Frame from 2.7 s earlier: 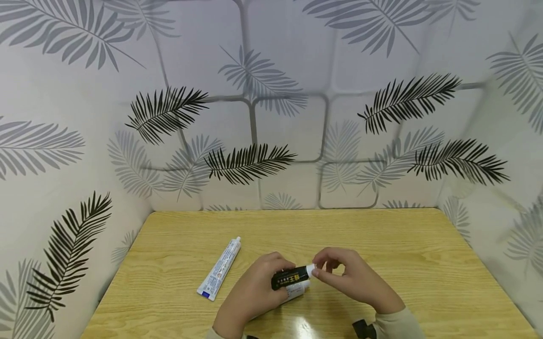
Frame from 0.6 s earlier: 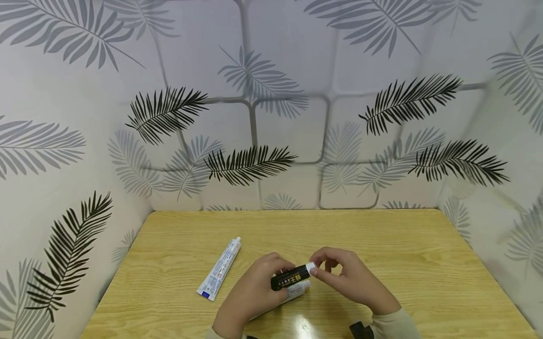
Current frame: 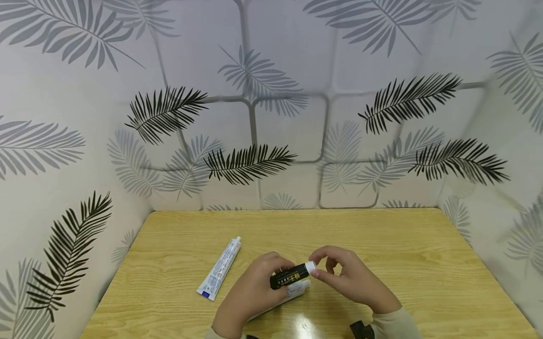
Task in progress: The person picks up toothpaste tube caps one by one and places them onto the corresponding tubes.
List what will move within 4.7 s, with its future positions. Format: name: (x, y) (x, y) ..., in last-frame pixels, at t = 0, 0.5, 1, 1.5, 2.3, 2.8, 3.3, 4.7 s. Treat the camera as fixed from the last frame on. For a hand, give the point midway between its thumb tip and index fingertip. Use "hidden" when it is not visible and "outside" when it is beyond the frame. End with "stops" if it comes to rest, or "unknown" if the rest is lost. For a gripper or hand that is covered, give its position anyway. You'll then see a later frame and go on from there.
black toothpaste tube: (288, 276) (289, 277) (286, 275) (282, 275) (278, 279) (272, 276) (265, 279) (265, 279)
wide white toothpaste cap: (311, 267) (310, 267) (307, 266) (302, 267) (296, 274) (292, 269) stops
white toothpaste tube: (219, 269) (219, 269) (219, 269) (219, 269) (219, 269) (219, 269) (219, 269) (227, 260)
left hand: (292, 270) (292, 271) (289, 269) (284, 268) (277, 271) (272, 266) (258, 255) (237, 251)
right hand: (308, 259) (308, 259) (306, 258) (314, 255) (324, 252) (324, 252) (327, 255) (339, 268)

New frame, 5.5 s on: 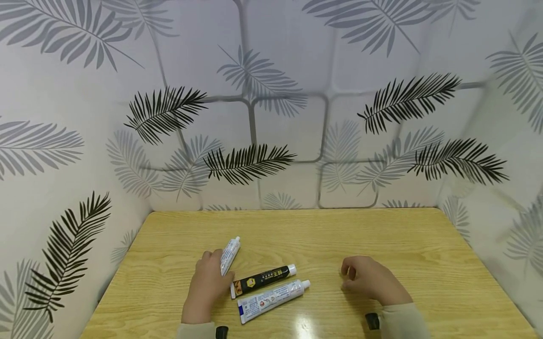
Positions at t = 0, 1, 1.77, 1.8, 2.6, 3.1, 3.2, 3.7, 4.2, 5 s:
white toothpaste tube: (226, 260) (226, 261) (254, 250) (258, 249) (293, 258) (295, 260) stops
small white toothpaste cap: hidden (343, 275) (331, 250) (331, 250) (328, 246) (327, 249) (326, 250) (327, 252) stops
left hand: (232, 254) (228, 258) (256, 244) (259, 244) (290, 253) stops
right hand: (338, 273) (334, 270) (326, 245) (325, 245) (326, 240) (324, 243) (323, 244) (324, 241) (324, 243) (325, 247)

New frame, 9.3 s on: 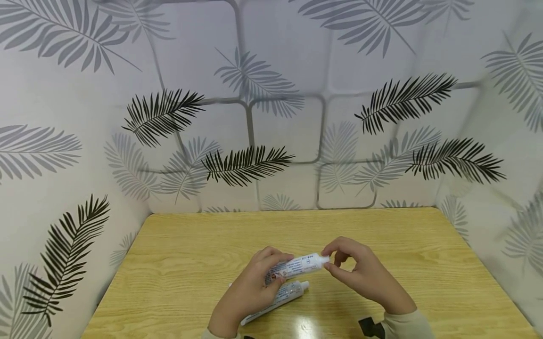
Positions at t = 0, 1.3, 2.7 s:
white toothpaste tube: (294, 266) (295, 266) (259, 259)
small white toothpaste cap: (326, 259) (325, 256) (286, 247)
left hand: (290, 260) (290, 260) (260, 253)

